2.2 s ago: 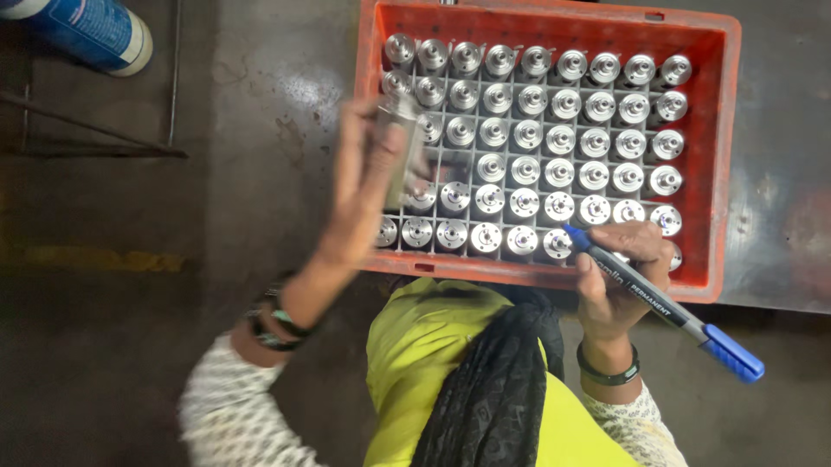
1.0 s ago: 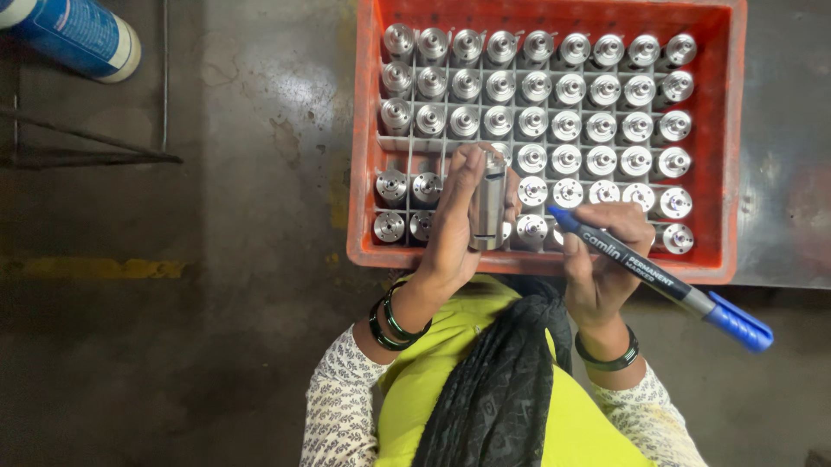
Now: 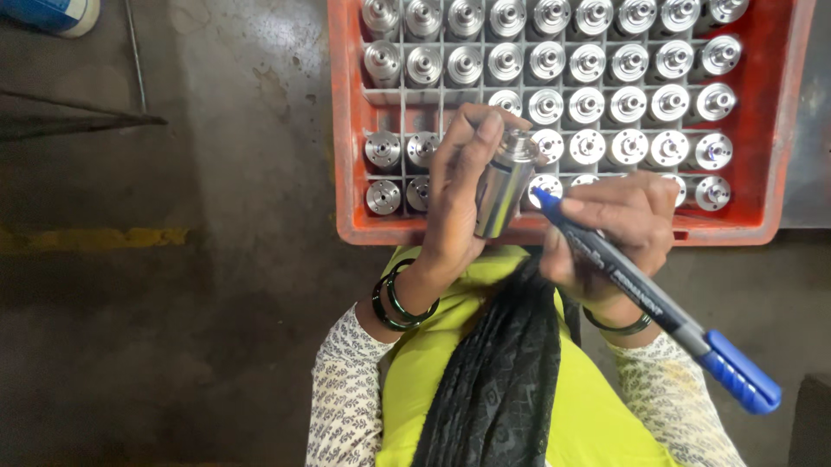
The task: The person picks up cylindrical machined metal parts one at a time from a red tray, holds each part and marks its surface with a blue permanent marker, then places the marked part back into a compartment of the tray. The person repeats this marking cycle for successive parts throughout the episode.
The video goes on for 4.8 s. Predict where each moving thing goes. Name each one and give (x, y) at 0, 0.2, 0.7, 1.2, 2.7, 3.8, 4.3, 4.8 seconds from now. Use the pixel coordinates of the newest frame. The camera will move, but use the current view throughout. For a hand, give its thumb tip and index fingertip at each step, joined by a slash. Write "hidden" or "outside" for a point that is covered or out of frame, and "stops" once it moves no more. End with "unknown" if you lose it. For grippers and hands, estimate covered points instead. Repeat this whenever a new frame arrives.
steel cylindrical part: (505, 184) (498, 186) (495, 179) (518, 157) (476, 112) stops
steel cylindrical part: (422, 148) (422, 148) (422, 148) (422, 148) hidden (518, 185) (523, 186) (475, 138)
blue permanent marker: (649, 296) (603, 314) (670, 319) (752, 249) (724, 218) (618, 321) (663, 308) (719, 265)
left hand: (487, 130)/(513, 133) (496, 134)/(503, 125) (470, 113)/(498, 128) (500, 126)/(516, 105) (437, 146)/(441, 87) (519, 153)/(532, 138) (496, 135)/(526, 134) (505, 149)/(474, 105)
right hand: (539, 231)/(559, 212) (516, 237)/(535, 225) (563, 260)/(582, 236) (665, 198)/(712, 186) (681, 166)/(730, 149) (542, 245)/(567, 240) (555, 232)/(568, 217) (617, 213)/(655, 205)

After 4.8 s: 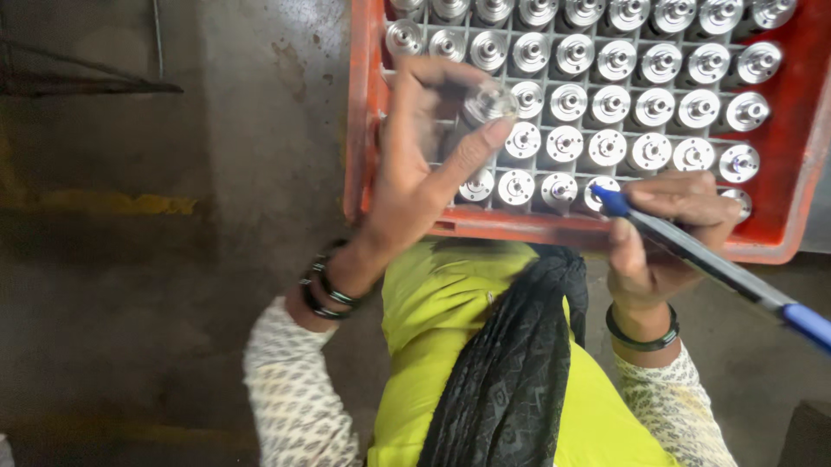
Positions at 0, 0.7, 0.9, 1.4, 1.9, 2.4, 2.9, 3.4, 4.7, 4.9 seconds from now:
steel cylindrical part: (478, 119) (442, 77) stops
steel cylindrical part: hidden hidden hidden (412, 104) (493, 164) (507, 165) (510, 160) (436, 88) (396, 65) (396, 65)
blue permanent marker: (717, 269) (705, 281) (707, 276) (710, 272) (636, 300) (666, 294) (625, 290) (744, 242) (730, 273) (727, 270)
left hand: (508, 133)/(479, 86) (415, 146)/(422, 91) (404, 138)/(411, 118) (406, 41)/(459, 11) (491, 121)/(509, 110) (490, 116)/(519, 114) (477, 101)/(507, 116) (444, 108)/(446, 53) (494, 149)/(513, 96) (501, 148)/(526, 83)
right hand: (617, 210)/(656, 204) (611, 207)/(657, 198) (610, 205)/(655, 195) (613, 205)/(657, 195) (544, 235)/(580, 221) (554, 221)/(597, 194) (542, 216)/(572, 198) (661, 189)/(707, 176) (640, 194)/(682, 189) (632, 198)/(677, 189)

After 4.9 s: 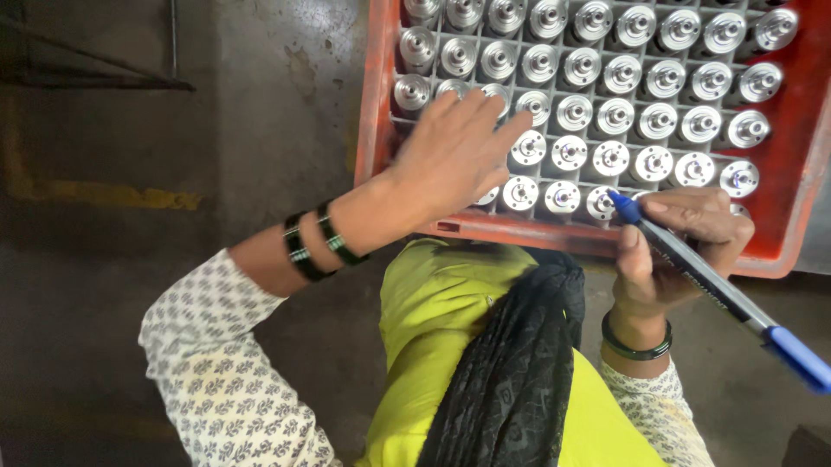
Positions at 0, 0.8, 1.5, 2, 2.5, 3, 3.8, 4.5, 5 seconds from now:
steel cylindrical part: hidden (509, 166) (526, 30) hidden hidden hidden hidden hidden hidden
steel cylindrical part: (527, 148) (527, 148) (527, 148) (527, 148) (527, 148) (527, 148) (474, 151) (499, 181) (497, 175)
blue permanent marker: (722, 291) (719, 290) (680, 287) (617, 311) (622, 316) (677, 299) (687, 281) (627, 303) (606, 300)
left hand: (507, 167)/(531, 108) (482, 114)/(527, 122) outside unknown
right hand: (631, 218)/(674, 210) (636, 219)/(678, 214) (609, 218)/(641, 204) (571, 234)/(595, 226) (565, 242)/(590, 233) (608, 228)/(642, 223) (619, 212)/(655, 206) (543, 232)/(563, 214) (528, 223)/(550, 215)

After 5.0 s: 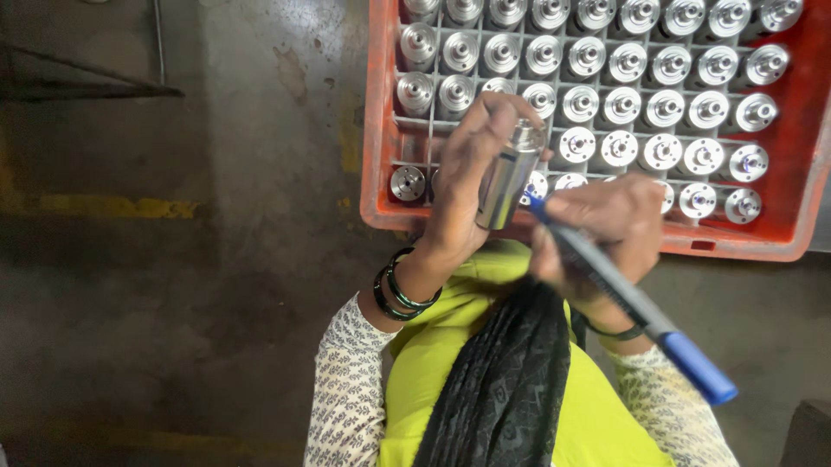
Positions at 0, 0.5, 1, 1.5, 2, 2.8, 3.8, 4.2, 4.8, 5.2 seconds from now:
steel cylindrical part: (509, 175) (518, 172) (430, 154) (421, 138) stops
steel cylindrical part: (576, 144) (576, 144) (576, 144) (594, 128) (554, 142) (544, 176) (473, 151) (469, 146) (462, 138) (462, 138)
steel cylindrical part: (618, 148) (618, 148) (618, 148) (618, 148) (618, 148) (618, 148) (618, 148) (624, 140) (549, 146) (538, 163)
blue permanent marker: (628, 296) (635, 302) (739, 176) (665, 135) (671, 250) (663, 317) (760, 200) (661, 153) (755, 259) (719, 282)
left hand: (490, 116)/(523, 128) (508, 128)/(524, 111) (428, 163)/(451, 146) (531, 133)/(511, 64) (531, 105)/(570, 99) (528, 126)/(555, 129) (478, 174)/(491, 124) (508, 163)/(511, 117) (529, 106)/(559, 97) (547, 134)/(559, 120)
right hand: (542, 220)/(565, 211) (544, 227)/(571, 215) (659, 146)/(675, 109) (584, 149)/(623, 89) (622, 234)/(699, 178) (562, 238)/(578, 217) (691, 151)/(713, 133) (604, 158)/(639, 111) (672, 253)/(735, 168) (619, 209)/(660, 196)

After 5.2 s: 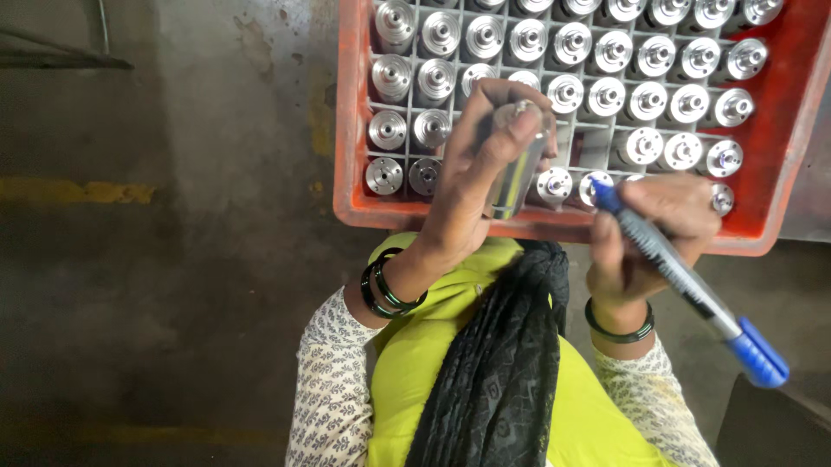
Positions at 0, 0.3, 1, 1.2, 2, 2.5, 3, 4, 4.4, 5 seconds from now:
steel cylindrical part: (514, 162) (522, 167) (525, 174) (519, 169) (489, 143) (471, 129) stops
steel cylindrical part: (643, 145) (643, 145) (643, 145) (643, 145) (645, 143) (534, 129) (529, 177) (522, 179) (521, 162) (520, 134)
steel cylindrical part: (683, 150) (683, 150) (683, 150) (683, 150) (683, 150) (683, 150) (683, 150) (683, 150) (683, 150) (719, 149)
blue permanent marker: (688, 283) (642, 310) (650, 311) (628, 312) (675, 153) (682, 247) (669, 322) (646, 336) (820, 281) (798, 173)
left hand: (524, 127)/(536, 111) (545, 155)/(545, 132) (500, 109)/(526, 123) (506, 114)/(524, 116) (546, 177)/(554, 126) (511, 91)/(556, 94) (548, 142)/(550, 130) (517, 133)/(528, 113) (521, 181)/(546, 146) (519, 104)/(533, 64)
right hand: (593, 207)/(634, 195) (548, 227)/(570, 217) (555, 230)/(583, 224) (537, 240)/(563, 229) (618, 155)/(670, 121) (619, 241)/(695, 188) (564, 236)/(586, 220) (550, 288)/(577, 245) (743, 168)/(776, 131) (675, 181)/(744, 134)

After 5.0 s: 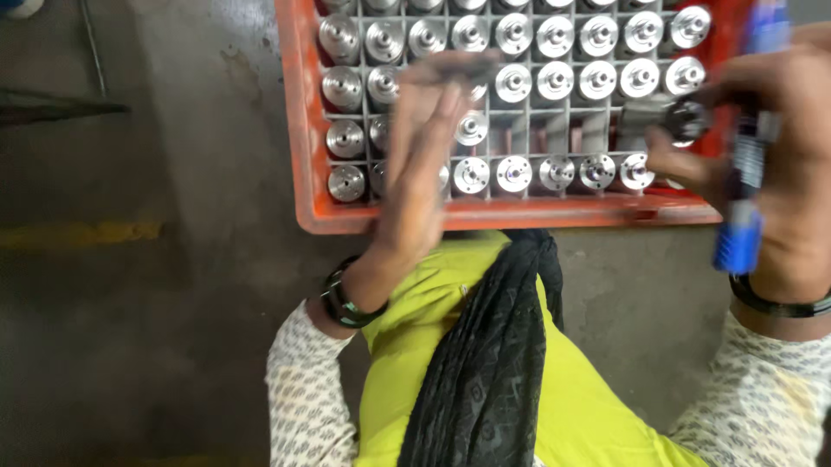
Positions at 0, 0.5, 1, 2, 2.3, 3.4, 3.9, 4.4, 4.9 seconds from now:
steel cylindrical part: (665, 121) (509, 132) (506, 163) (516, 145) hidden hidden hidden hidden hidden
steel cylindrical part: (680, 127) (680, 127) (680, 127) (680, 127) (680, 127) (500, 131) (501, 151) stops
blue permanent marker: (750, 136) (649, 215) (647, 299) (686, 260) (727, 167) (662, 224) (646, 272) (603, 279) (645, 262)
left hand: (460, 99)/(476, 60) (485, 105)/(519, 80) (515, 146)/(518, 125) (549, 144)/(526, 105) (517, 183)/(570, 150) (481, 92)/(504, 76) (513, 132)/(512, 108) (510, 109)/(514, 97) (513, 124)/(498, 100)
right hand: (634, 158)/(694, 105) (605, 193)/(670, 147) (534, 237)/(571, 208) (629, 230)/(652, 189) (673, 153)/(712, 131) (642, 162)/(671, 114) (547, 198)/(567, 180) (515, 212)/(541, 196) (551, 201)/(577, 184)

